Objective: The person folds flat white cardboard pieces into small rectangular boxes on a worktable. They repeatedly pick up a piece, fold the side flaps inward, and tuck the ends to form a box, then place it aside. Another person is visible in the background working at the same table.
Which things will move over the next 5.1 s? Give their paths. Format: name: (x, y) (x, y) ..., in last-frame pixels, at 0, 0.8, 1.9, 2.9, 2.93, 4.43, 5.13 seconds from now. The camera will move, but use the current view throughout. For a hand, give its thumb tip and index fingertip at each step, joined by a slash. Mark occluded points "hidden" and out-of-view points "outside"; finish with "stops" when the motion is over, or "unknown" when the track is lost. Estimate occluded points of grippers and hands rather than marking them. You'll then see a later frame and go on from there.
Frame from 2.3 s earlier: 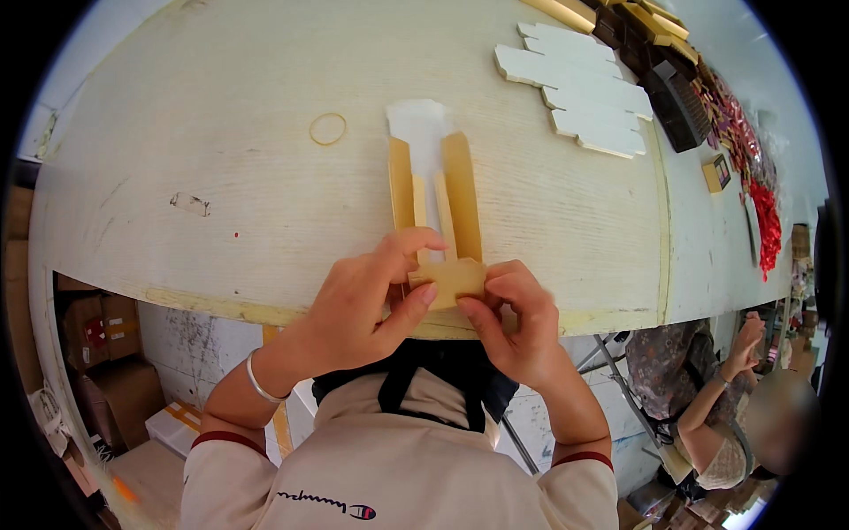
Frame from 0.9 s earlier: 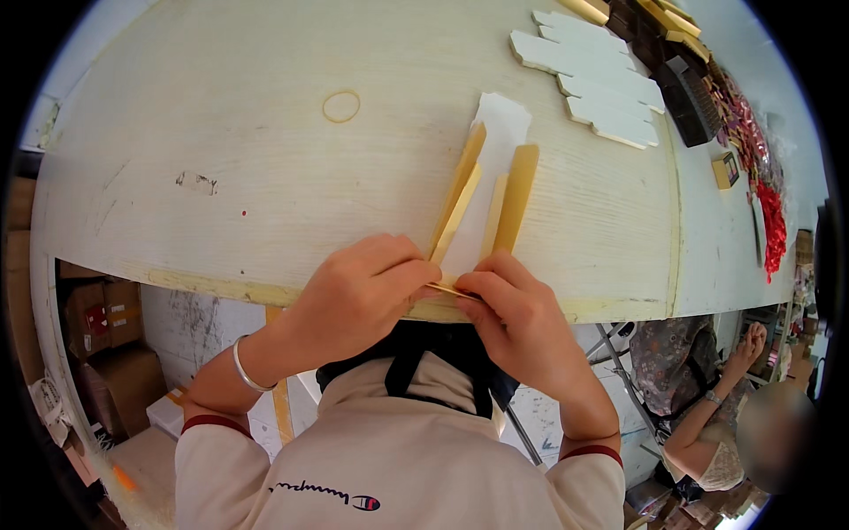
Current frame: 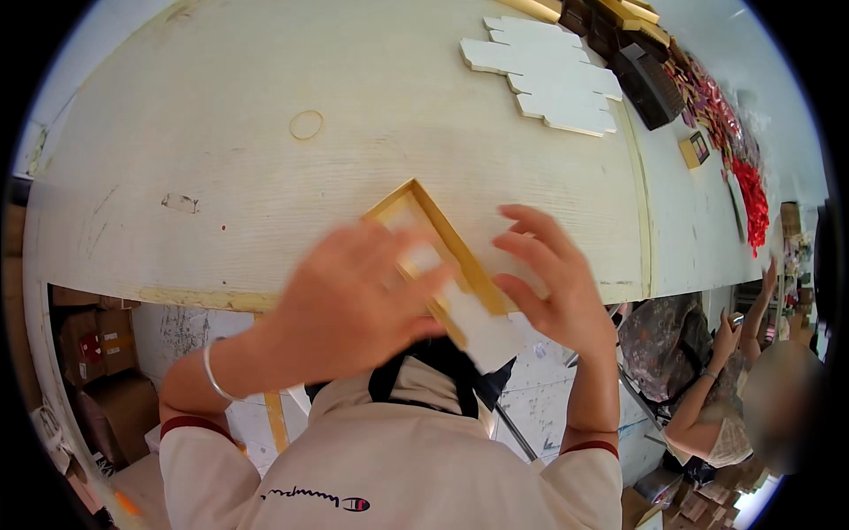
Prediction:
gold and white cardboard box: (431, 258) (436, 239) (436, 227) (442, 218) (443, 219) (425, 216) (641, 31)
left hand: (420, 320)/(440, 273) (379, 310)/(384, 298) (427, 299)/(435, 293) (419, 289)/(426, 281) (418, 289)/(425, 284) (414, 297)/(406, 278) (390, 286)/(381, 272)
right hand: (501, 279)/(495, 245) (473, 319)/(461, 297) (476, 328)/(459, 327) (458, 294)/(452, 277) (457, 296)/(449, 279) (471, 284)/(449, 275) (541, 147)/(549, 110)

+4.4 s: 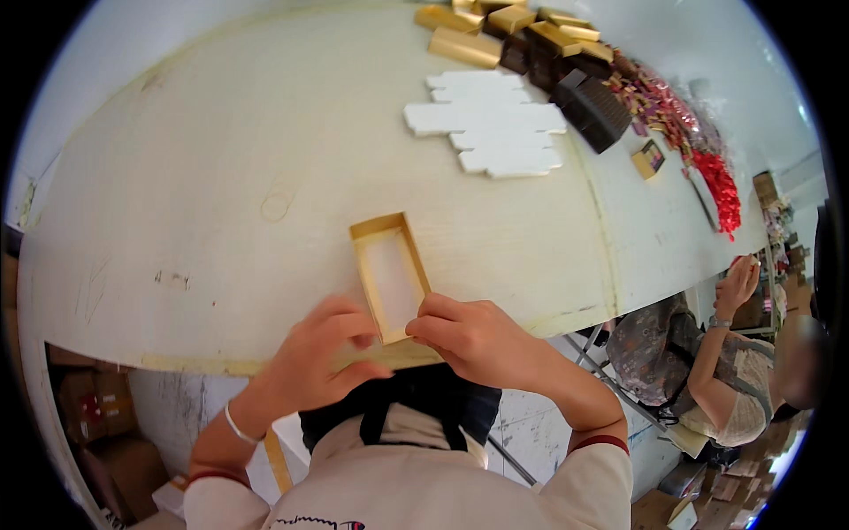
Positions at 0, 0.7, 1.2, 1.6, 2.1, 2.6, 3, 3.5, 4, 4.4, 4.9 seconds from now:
gold and white cardboard box: (391, 276) (578, 56) stops
gold and white cardboard box: (486, 119) (484, 125) (478, 126) (436, 221) (391, 285) (381, 294) (385, 320) (392, 313) stops
left hand: (384, 354)/(373, 338) (364, 345)/(354, 333) (362, 343)/(355, 335) (381, 380)/(365, 363) (391, 389)/(371, 370) (390, 340)/(378, 322) (381, 380)/(389, 363) (381, 351)/(378, 346) (341, 313)/(350, 303) (387, 401)/(381, 377) (388, 362)/(384, 345)
right hand: (436, 335)/(414, 330) (490, 194)/(494, 156) (515, 168)/(509, 152) (456, 329)/(445, 302) (441, 367)/(445, 357) (443, 329)/(434, 307) (433, 369)/(418, 357) (443, 355)/(429, 342) (457, 355)/(445, 299) (426, 377)/(416, 361) (430, 365)/(431, 344)

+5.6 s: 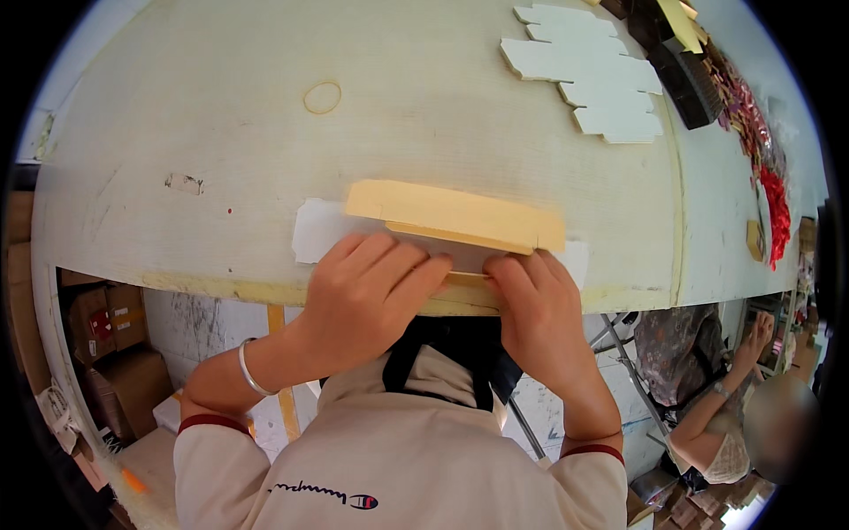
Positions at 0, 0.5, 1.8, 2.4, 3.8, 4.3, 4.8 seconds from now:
gold and white cardboard box: (451, 252) (446, 246) (488, 237) (479, 230) (491, 216) (496, 220) (479, 242)
left hand: (429, 281)/(431, 272) (393, 245)/(422, 223) (454, 326)/(469, 316) (459, 308)/(472, 304) (460, 306)/(475, 283) (452, 308)/(456, 299) (444, 308)/(434, 290)
right hand: (502, 291)/(492, 278) (467, 297)/(455, 288) (480, 321)/(498, 313) (503, 324)/(494, 324) (497, 309)/(499, 282) (492, 321)/(487, 295) (484, 307)/(482, 275)

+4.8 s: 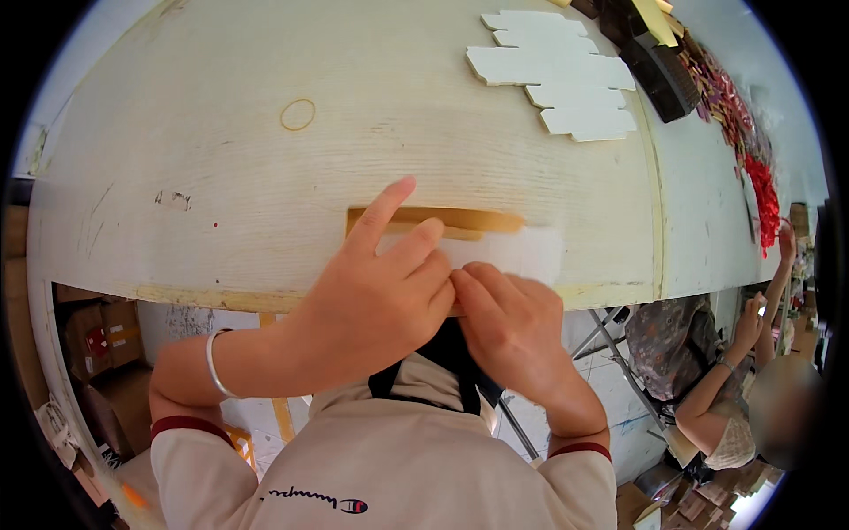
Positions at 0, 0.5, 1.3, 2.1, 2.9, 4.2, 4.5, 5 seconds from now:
gold and white cardboard box: (451, 245) (444, 250) (440, 233) (437, 226) (455, 223) (454, 251) (463, 254) (448, 301)
left hand: (420, 310)/(409, 293) (378, 319)/(397, 307) (437, 308)/(435, 304) (437, 303)/(433, 282) (421, 305)/(427, 296) (371, 270)/(426, 213) (388, 270)/(399, 252) (347, 351)/(339, 227)
right hand: (460, 308)/(456, 277) (480, 328)/(466, 300) (477, 322)/(474, 307) (461, 309)/(474, 286) (466, 311)/(457, 292) (490, 319)/(487, 241) (484, 302)/(488, 230) (474, 337)/(472, 268)

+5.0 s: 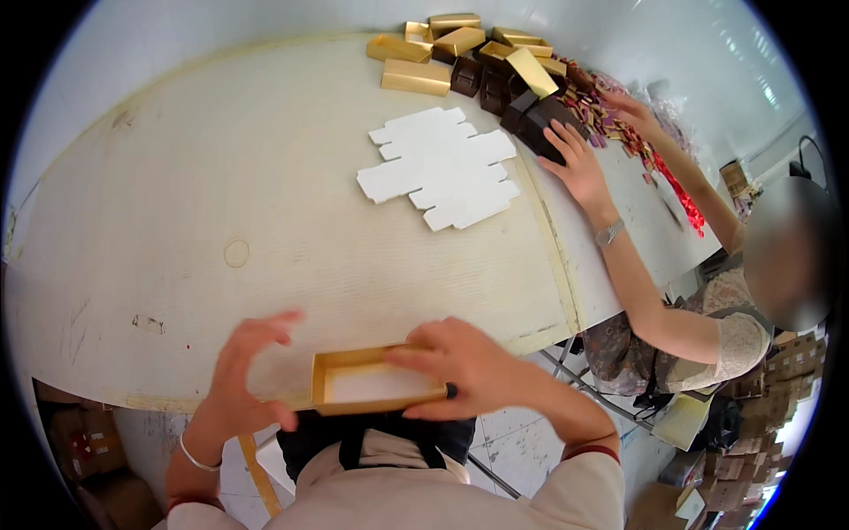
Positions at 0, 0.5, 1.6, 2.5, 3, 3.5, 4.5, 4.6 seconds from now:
gold and white cardboard box: (381, 379) (469, 65) (469, 65) (469, 65) hidden hidden hidden hidden
gold and white cardboard box: (438, 166) (438, 170) (436, 189) (373, 303) (346, 334) (350, 348) (352, 335) (351, 337)
stack of flat white cardboard blanks: (438, 168) (437, 173) (436, 193) (435, 184) stops
left hand: (310, 427)/(287, 337) (281, 398)/(267, 368) (337, 410)/(324, 384) (367, 441)/(352, 418) (343, 413)/(343, 396) (344, 412)/(345, 392) (331, 363)/(316, 315) (324, 357)/(313, 307)
right hand: (412, 403)/(394, 351) (466, 238)/(458, 193) (464, 258)/(455, 218) (428, 396)/(422, 383) (405, 402)/(410, 384) (396, 406)/(396, 382) (360, 432)/(355, 409) (360, 441)/(347, 411)

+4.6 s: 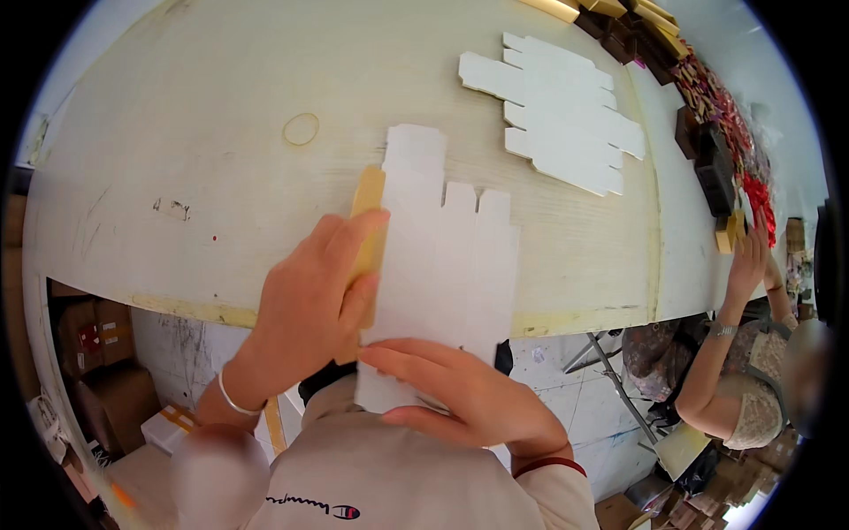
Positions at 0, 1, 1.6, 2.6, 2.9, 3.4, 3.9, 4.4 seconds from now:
gold and white cardboard box: (419, 265) (411, 253) (413, 284) (435, 298) (463, 290) (453, 273) (456, 262) (450, 263)
left hand: (378, 284)/(378, 218) (379, 303)/(387, 283) (386, 323)/(403, 302) (364, 358)/(389, 328) (405, 360)/(426, 342) (425, 361)/(425, 350) (448, 346)/(458, 338) (446, 346)/(461, 336)
right hand: (398, 395)/(392, 355) (452, 312)/(446, 290) (463, 324)/(445, 302) (445, 352)/(448, 333) (462, 368)/(481, 351) (473, 356)/(497, 348) (473, 348)/(491, 335) (486, 363)/(478, 365)

